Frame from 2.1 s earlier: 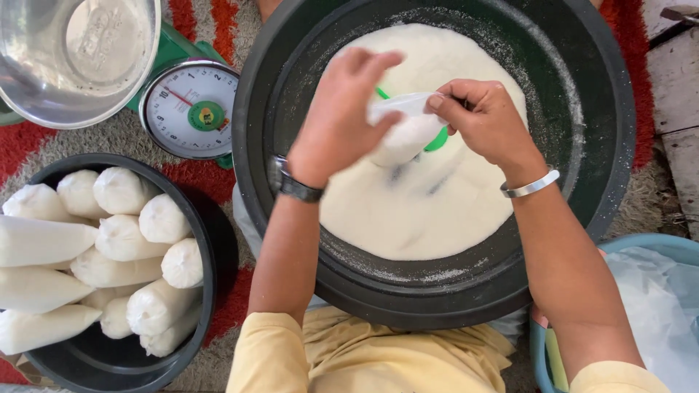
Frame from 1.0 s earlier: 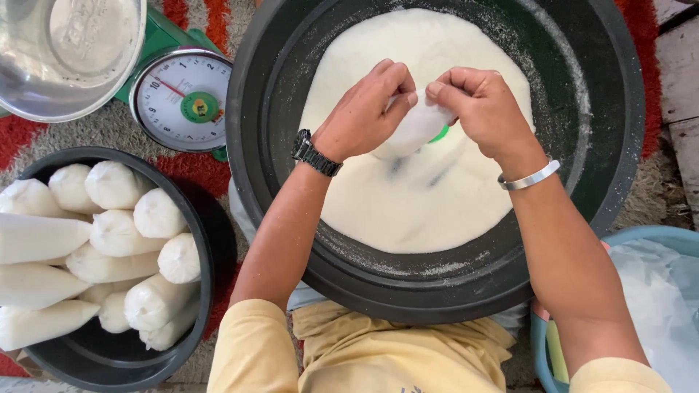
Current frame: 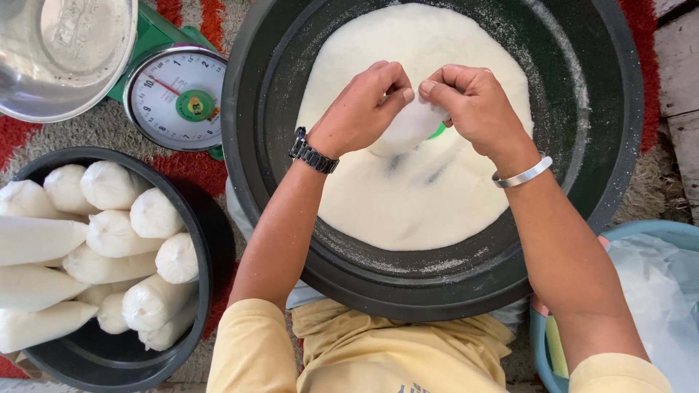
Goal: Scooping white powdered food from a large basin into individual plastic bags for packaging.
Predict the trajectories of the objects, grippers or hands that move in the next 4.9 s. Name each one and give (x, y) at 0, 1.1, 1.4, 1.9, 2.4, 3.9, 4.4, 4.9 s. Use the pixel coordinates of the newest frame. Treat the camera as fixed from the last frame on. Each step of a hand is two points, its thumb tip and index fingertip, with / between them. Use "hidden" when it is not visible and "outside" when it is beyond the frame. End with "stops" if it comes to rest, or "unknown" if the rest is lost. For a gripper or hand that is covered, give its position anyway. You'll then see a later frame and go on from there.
right hand: (427, 89)/(423, 100) (423, 97)/(421, 106) (419, 102)/(421, 103) (420, 102)/(419, 103) (423, 100)/(421, 107) (423, 102)/(427, 107) stops

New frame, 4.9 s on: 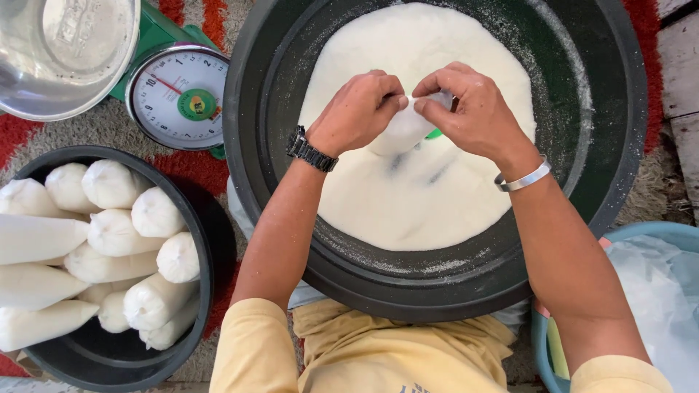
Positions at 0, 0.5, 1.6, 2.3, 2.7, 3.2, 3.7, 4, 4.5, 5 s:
clear plastic bag of white powder: (404, 127) (404, 127) (404, 131) (403, 134) (402, 137) (411, 131) (402, 125) (379, 123) (377, 122) (383, 122)
left hand: (398, 101)/(397, 106) (400, 110)/(399, 106) (400, 113)/(400, 113) (398, 119)/(399, 117) (405, 121)/(410, 117) (405, 117)/(403, 107) (392, 121)/(388, 111) (379, 123)/(369, 116) (394, 146)/(371, 130) (380, 133)/(377, 131)
right hand: (422, 106)/(421, 100) (422, 100)/(423, 106) (420, 105)/(421, 113) (421, 115)/(418, 105) (436, 126)/(443, 125) (433, 114)/(448, 133) (418, 95)/(409, 104) (386, 100)/(388, 105) (386, 100)/(388, 110) (390, 108)/(380, 113)

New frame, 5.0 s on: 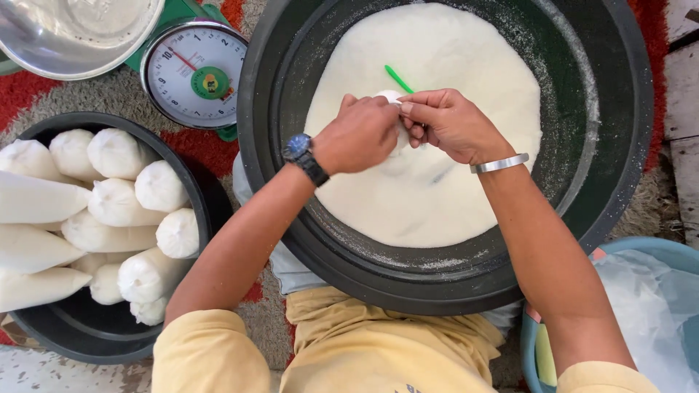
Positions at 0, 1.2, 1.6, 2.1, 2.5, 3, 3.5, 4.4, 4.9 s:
clear plastic bag of white powder: (395, 120) (403, 124) (412, 127) (408, 125) (411, 125) (415, 124) (420, 125) (418, 119) (418, 117)
left hand: (392, 130)/(388, 128) (401, 107)/(403, 105) (410, 112)/(413, 112) (403, 101)/(411, 99) (402, 108)/(407, 103) (410, 116)/(402, 115) (419, 116)/(409, 111) (405, 109)/(403, 118) (405, 114)/(403, 123)
right hand: (404, 107)/(394, 110) (421, 104)/(417, 113) (434, 106)/(431, 110) (424, 101)/(416, 103) (427, 106)/(421, 116) (426, 106)/(422, 115) (427, 104)/(425, 112) (433, 103)/(431, 107) (442, 96)/(436, 104)

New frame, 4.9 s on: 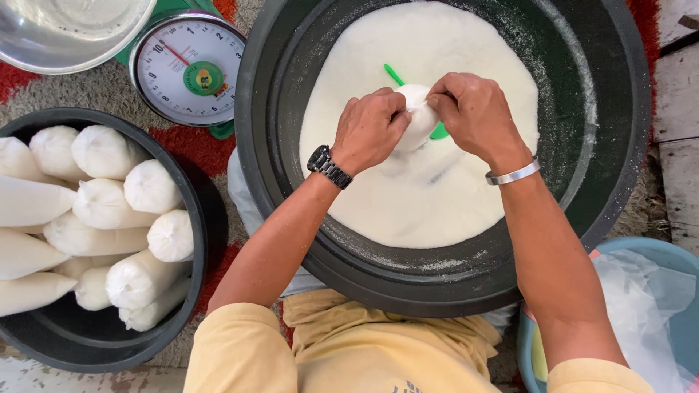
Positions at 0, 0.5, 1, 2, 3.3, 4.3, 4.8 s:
clear plastic bag of white powder: (415, 118) (417, 117) (413, 122) (417, 117) (420, 118) (404, 130) (406, 125)
left hand: (402, 114)/(399, 124) (410, 119)/(400, 127) (416, 114)/(414, 120) (410, 110)/(402, 116) (414, 115)/(411, 114) (404, 104)/(408, 101) (407, 112)/(406, 111)
right hand: (439, 96)/(434, 104) (431, 93)/(431, 96) (425, 94)/(424, 102) (439, 99)/(435, 102) (433, 107)/(427, 113) (422, 113)/(416, 112) (420, 111)/(420, 114)

